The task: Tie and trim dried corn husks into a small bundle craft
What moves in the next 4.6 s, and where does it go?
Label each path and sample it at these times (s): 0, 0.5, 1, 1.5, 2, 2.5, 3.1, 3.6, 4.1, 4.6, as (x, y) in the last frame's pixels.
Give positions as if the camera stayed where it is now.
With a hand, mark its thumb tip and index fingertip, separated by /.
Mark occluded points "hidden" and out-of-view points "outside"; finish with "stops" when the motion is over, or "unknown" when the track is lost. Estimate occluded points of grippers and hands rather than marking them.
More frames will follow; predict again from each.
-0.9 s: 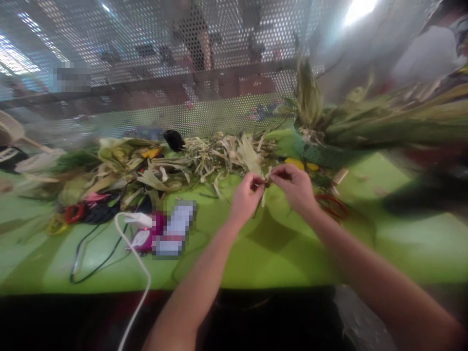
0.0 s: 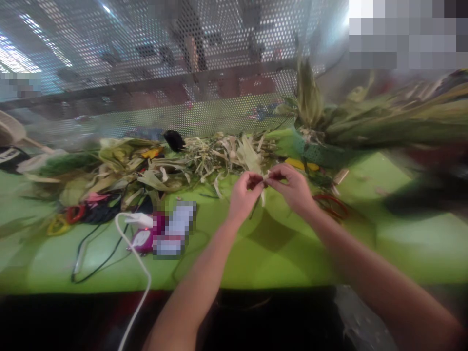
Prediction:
left hand: (256, 183)/(252, 180) (254, 182)/(252, 183) (257, 184)/(252, 182) (253, 184)/(256, 185) (254, 181)/(256, 183) (254, 183)/(258, 184) (256, 186)/(260, 189) (258, 185)/(256, 192) (249, 178)/(251, 184) (246, 176)/(248, 180)
right hand: (258, 179)/(260, 179) (262, 177)/(265, 176) (260, 179)/(261, 179) (258, 181)/(257, 182) (261, 174)/(265, 176) (264, 173)/(265, 168) (266, 169)/(269, 171) (260, 177)/(261, 168) (253, 184)/(260, 186) (260, 180)/(267, 184)

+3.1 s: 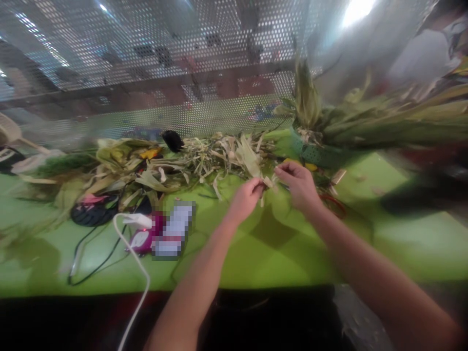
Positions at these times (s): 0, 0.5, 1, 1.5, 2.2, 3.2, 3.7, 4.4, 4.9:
left hand: (255, 186)/(259, 189) (256, 185)/(255, 192) (248, 178)/(250, 184) (245, 176)/(247, 180) (253, 179)/(253, 184) (265, 191)/(264, 193) (255, 180)/(257, 181) (248, 178)/(243, 180) (248, 179)/(244, 182)
right hand: (264, 169)/(267, 171) (258, 177)/(260, 169) (251, 184)/(259, 186) (259, 180)/(265, 184) (253, 181)/(258, 183) (262, 176)/(266, 177) (258, 175)/(260, 173) (249, 189)/(249, 188) (249, 187)/(253, 182)

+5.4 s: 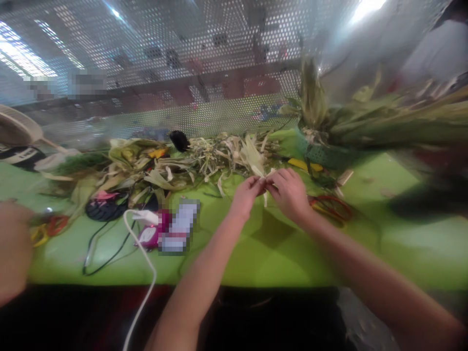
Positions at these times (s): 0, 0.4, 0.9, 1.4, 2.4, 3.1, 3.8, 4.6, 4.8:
small corn husk bundle: (264, 185) (264, 186) (264, 186) (265, 185) (269, 187) (276, 193) (266, 183) stops
left hand: (257, 179)/(255, 182) (253, 178)/(251, 183) (249, 175)/(253, 178) (257, 179)/(255, 185) (265, 186)/(263, 192) (272, 194)/(272, 199) (256, 179)/(257, 185) (252, 177)/(250, 186) (253, 177)/(252, 186)
right hand: (258, 183)/(258, 185) (258, 185)/(259, 189) (260, 178)/(262, 181) (262, 178)/(265, 181) (263, 177)/(265, 174) (263, 177)/(266, 180) (257, 178)/(265, 188) (260, 177)/(270, 184) (261, 178)/(267, 183)

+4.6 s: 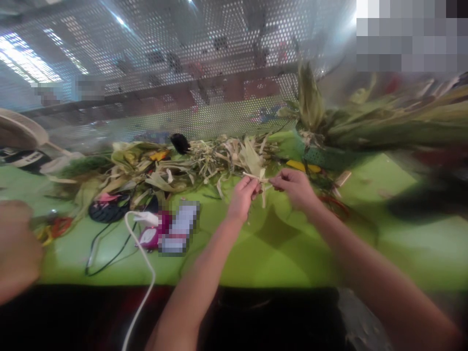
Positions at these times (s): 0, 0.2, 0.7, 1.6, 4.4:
small corn husk bundle: (263, 185) (263, 185) (264, 189) (261, 185) (243, 185)
thin corn husk strip: hidden hidden hidden (269, 174) (247, 170)
left hand: (249, 178)/(248, 188) (250, 179)/(250, 187) (258, 184)/(258, 186) (250, 179)/(250, 180) (247, 176)/(247, 175)
right hand: (257, 179)/(268, 186) (258, 180)/(264, 185) (260, 178)/(265, 180) (253, 186)/(253, 188) (228, 193)/(228, 188)

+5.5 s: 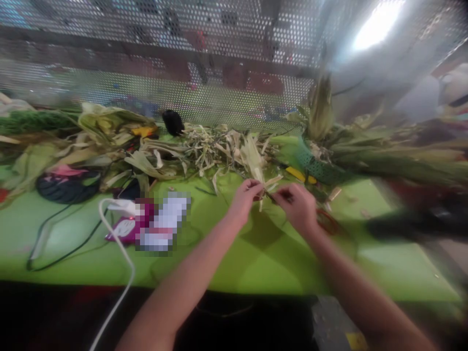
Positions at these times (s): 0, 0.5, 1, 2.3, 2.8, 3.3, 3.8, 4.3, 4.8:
small corn husk bundle: (263, 193) (266, 196) (272, 195) (277, 193) (276, 196) (276, 199) (279, 198) (276, 199) (267, 196)
thin corn husk strip: (273, 181) (273, 190) (278, 181) (290, 179) (291, 180) (291, 181) (291, 181) (280, 187) (273, 188)
left hand: (255, 185)/(252, 188) (259, 188)/(257, 192) (268, 197)/(267, 192) (269, 196)/(267, 197) (263, 188)/(268, 192) (270, 205)/(267, 201) (262, 207)/(264, 201) (266, 198)/(264, 196) (256, 188)/(253, 187)
right hand: (263, 194)/(265, 196) (262, 197)/(258, 194) (270, 190)/(269, 191) (275, 184)/(278, 188) (276, 184)/(280, 188) (276, 184)/(281, 188) (277, 184)/(280, 188) (266, 191)/(269, 196) (260, 197)/(261, 200)

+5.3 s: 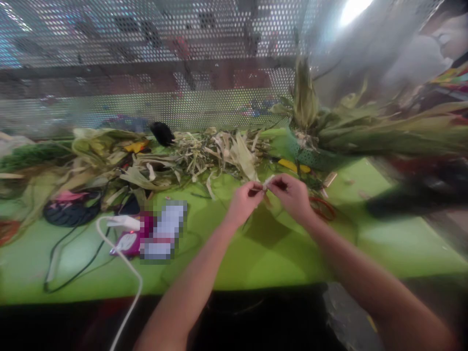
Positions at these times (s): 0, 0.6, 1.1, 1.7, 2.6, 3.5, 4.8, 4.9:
small corn husk bundle: (263, 191) (259, 194) (247, 191) (251, 207) stops
thin corn husk strip: (268, 180) (266, 183) (263, 184) (262, 181) (265, 171) (291, 168) hidden hidden
left hand: (257, 192)/(256, 191) (253, 197)/(253, 195) (229, 177)/(226, 179) (240, 189)/(240, 186) (248, 187)/(250, 188) (238, 184)/(238, 185) (227, 177)/(228, 174) (229, 178)/(230, 175)
right hand: (258, 186)/(259, 188) (252, 193)/(254, 197) (250, 205)/(244, 202) (267, 183)/(264, 175) (254, 189)/(253, 180) (274, 171)/(277, 172) (243, 176)/(245, 168) (242, 177)/(244, 170)

